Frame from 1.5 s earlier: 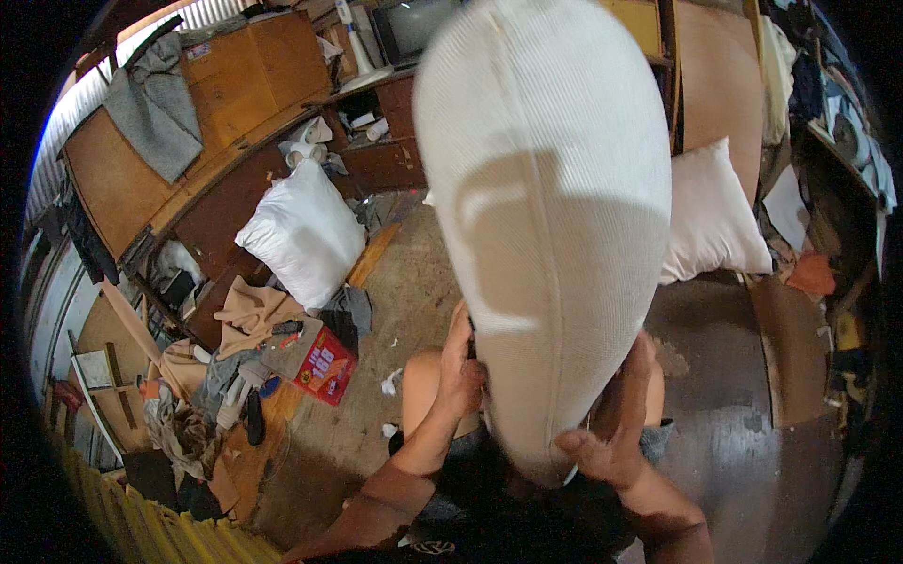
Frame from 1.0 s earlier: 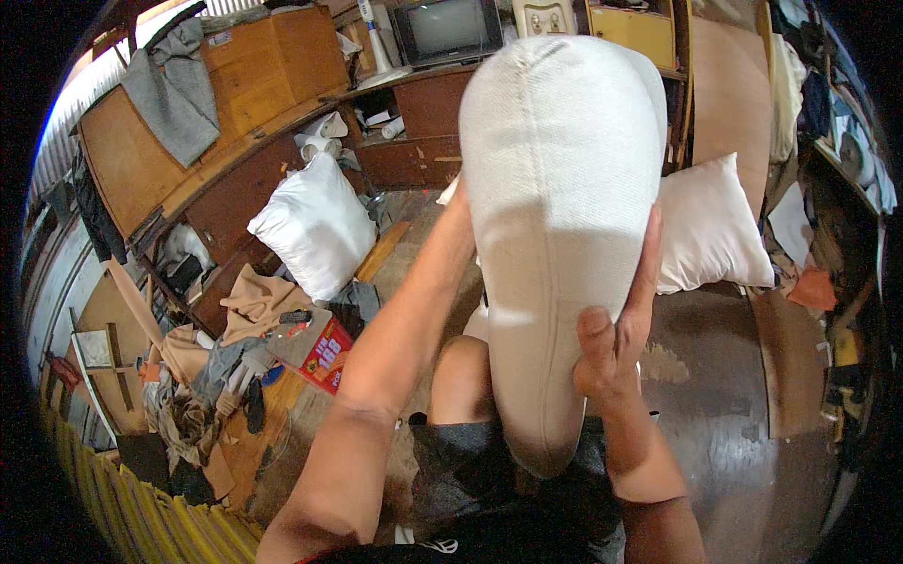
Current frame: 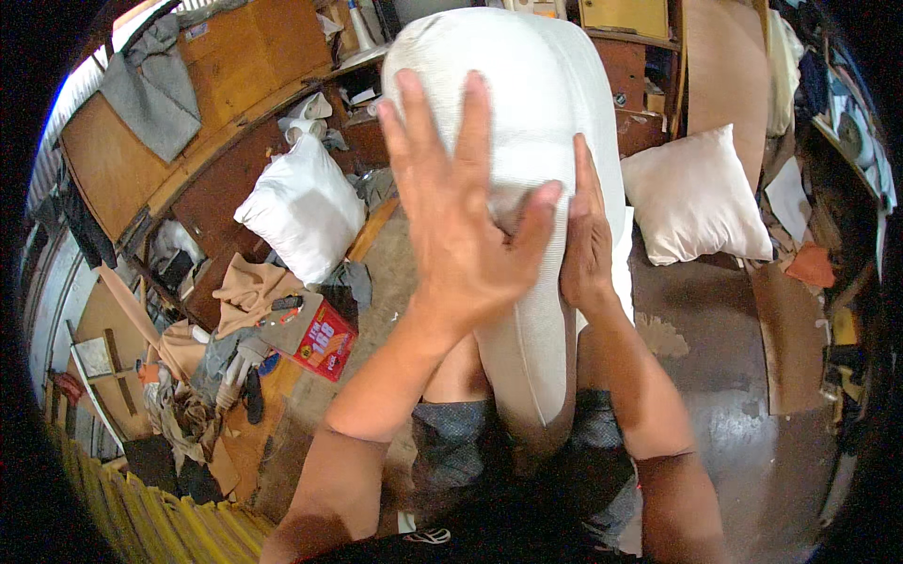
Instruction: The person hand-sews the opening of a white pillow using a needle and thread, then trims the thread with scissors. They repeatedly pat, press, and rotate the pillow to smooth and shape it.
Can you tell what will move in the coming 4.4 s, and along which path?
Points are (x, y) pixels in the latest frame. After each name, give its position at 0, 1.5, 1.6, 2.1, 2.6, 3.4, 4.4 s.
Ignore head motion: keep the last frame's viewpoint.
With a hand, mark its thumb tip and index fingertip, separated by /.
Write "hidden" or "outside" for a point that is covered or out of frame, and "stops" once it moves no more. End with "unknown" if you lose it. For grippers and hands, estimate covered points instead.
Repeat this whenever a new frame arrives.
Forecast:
large off-white woven cushion: (522, 211) (545, 190) (557, 189) (556, 186) (540, 188) (533, 187) (551, 218)
left hand: (544, 187)/(475, 81) (470, 331)/(399, 295) (484, 347)/(419, 308) (479, 265)/(436, 221) (433, 274)/(430, 255) (430, 282)/(410, 266) (589, 304)/(549, 237)
right hand: (590, 210)/(599, 140) (524, 333)/(557, 275) (528, 320)/(562, 264) (485, 253)/(507, 213) (503, 278)/(519, 249) (509, 318)/(518, 295) (638, 237)/(596, 215)

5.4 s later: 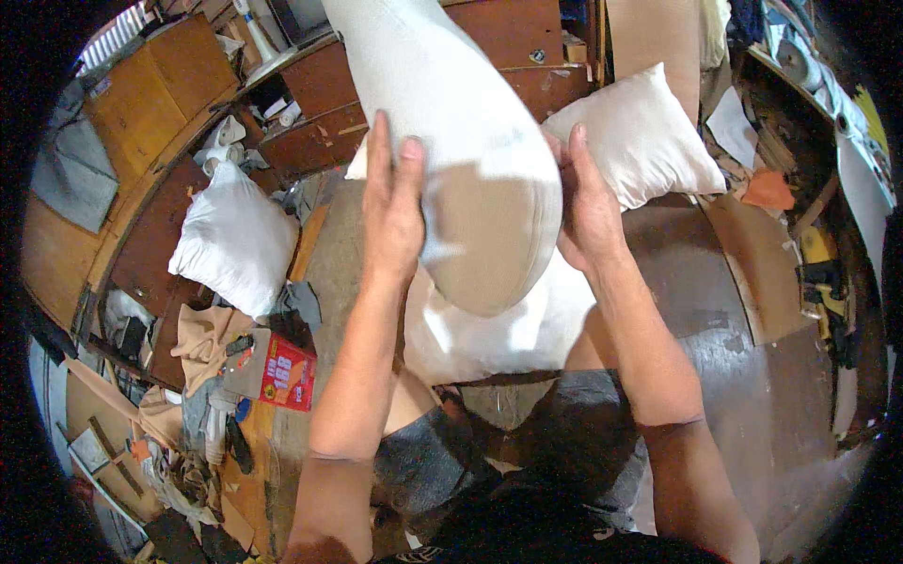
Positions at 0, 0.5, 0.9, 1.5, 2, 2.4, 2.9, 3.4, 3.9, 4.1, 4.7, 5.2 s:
large off-white woven cushion: (466, 148) (425, 160) (433, 160) (437, 197) (446, 223) (487, 236) (483, 239) (482, 260) (482, 260) (482, 260) (497, 237) (492, 243)
left hand: (412, 146)/(384, 127) (397, 156)/(362, 148) (476, 198)/(406, 127) (311, 201)/(340, 199) (373, 239)/(352, 236) (405, 267)/(381, 255) (527, 365)/(521, 323) (518, 493)/(558, 466) (431, 517)/(514, 511) (406, 358)/(452, 365) (391, 275)/(394, 288) (393, 273)/(394, 280)
right hand: (582, 133)/(521, 134) (457, 267)/(505, 187) (473, 256)/(519, 172) (456, 304)/(463, 240) (563, 228)/(573, 253) (577, 267)/(595, 276) (575, 266)/(592, 272) (550, 290)/(557, 286) (508, 363)/(506, 353) (499, 398)/(498, 392) (446, 282)/(452, 276) (444, 279)/(435, 248)

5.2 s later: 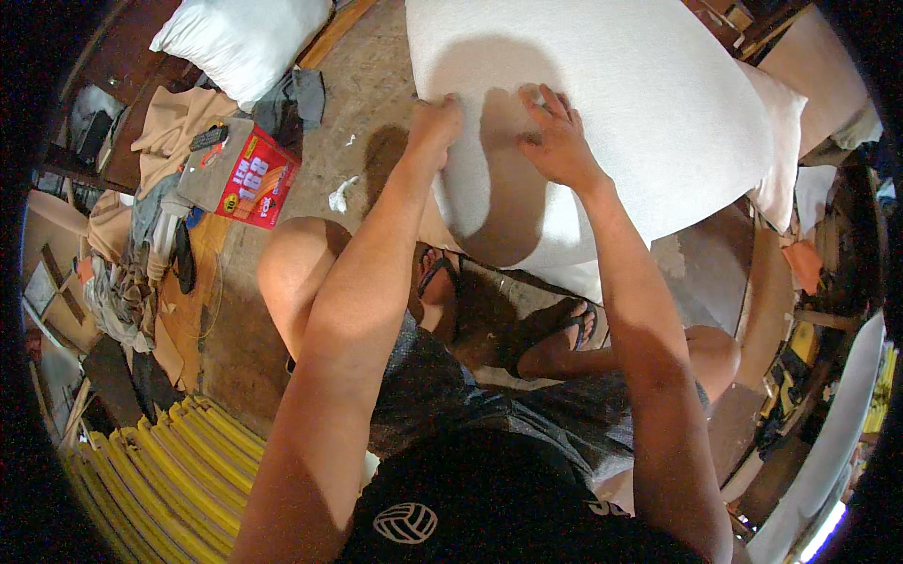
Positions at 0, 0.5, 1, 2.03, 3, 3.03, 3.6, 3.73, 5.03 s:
large off-white woven cushion: (578, 120) (577, 115) (578, 101) (585, 89) (618, 128) (621, 129) (615, 125) (618, 126) (637, 20)
left hand: (455, 95)/(446, 104) (455, 76)/(445, 96) (494, 79)/(467, 82) (451, 94)/(448, 104) (581, 177)/(577, 125) (585, 185)/(585, 134) (614, 184)/(618, 141) (589, 143)/(578, 98) outside
right hand: (523, 134)/(529, 93) (668, 170)/(692, 161) (688, 199)/(674, 210) (618, 194)/(583, 202) (706, 218)/(702, 227) (705, 219)/(701, 228) (692, 212)/(690, 230) (690, 213)/(688, 228) (779, 166)/(775, 159)

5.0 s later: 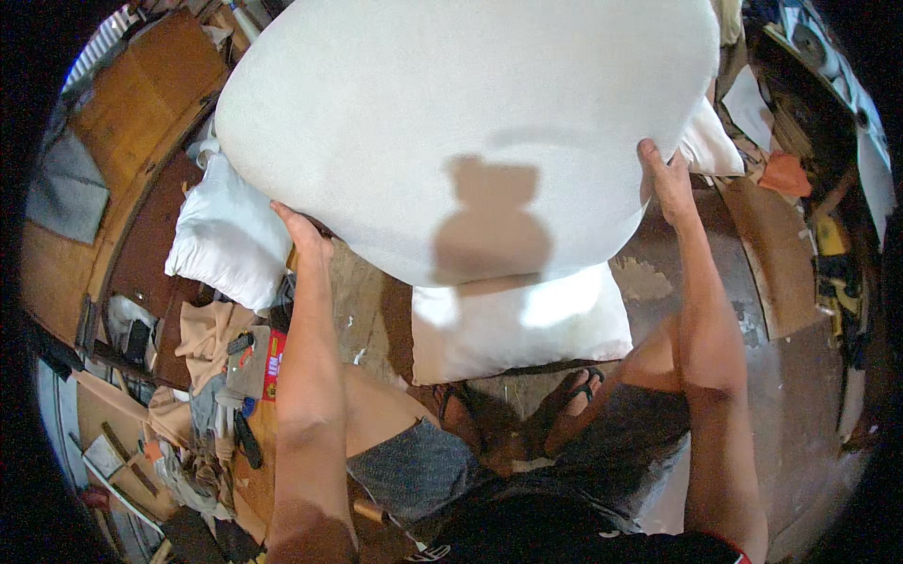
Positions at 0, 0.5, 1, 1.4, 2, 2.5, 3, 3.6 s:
large off-white woven cushion: (473, 127) (475, 116) (478, 104) (476, 104) (456, 116) (408, 106) (346, 145) (333, 162)
left hand: (271, 202)/(293, 190) (289, 182)/(314, 172) (277, 198)/(303, 191) (263, 207)/(291, 194) (275, 218)/(306, 209) (358, 188)/(301, 134) (394, 70)/(384, 0) (246, 20)/outside
right hand: (642, 142)/(651, 133) (642, 136)/(668, 143) (632, 128)/(647, 123) (705, 57)/(677, 51) (562, 120)/(643, 60) (484, 178)/(594, 44) (458, 238)/(511, 94) (480, 272)/(558, 104)

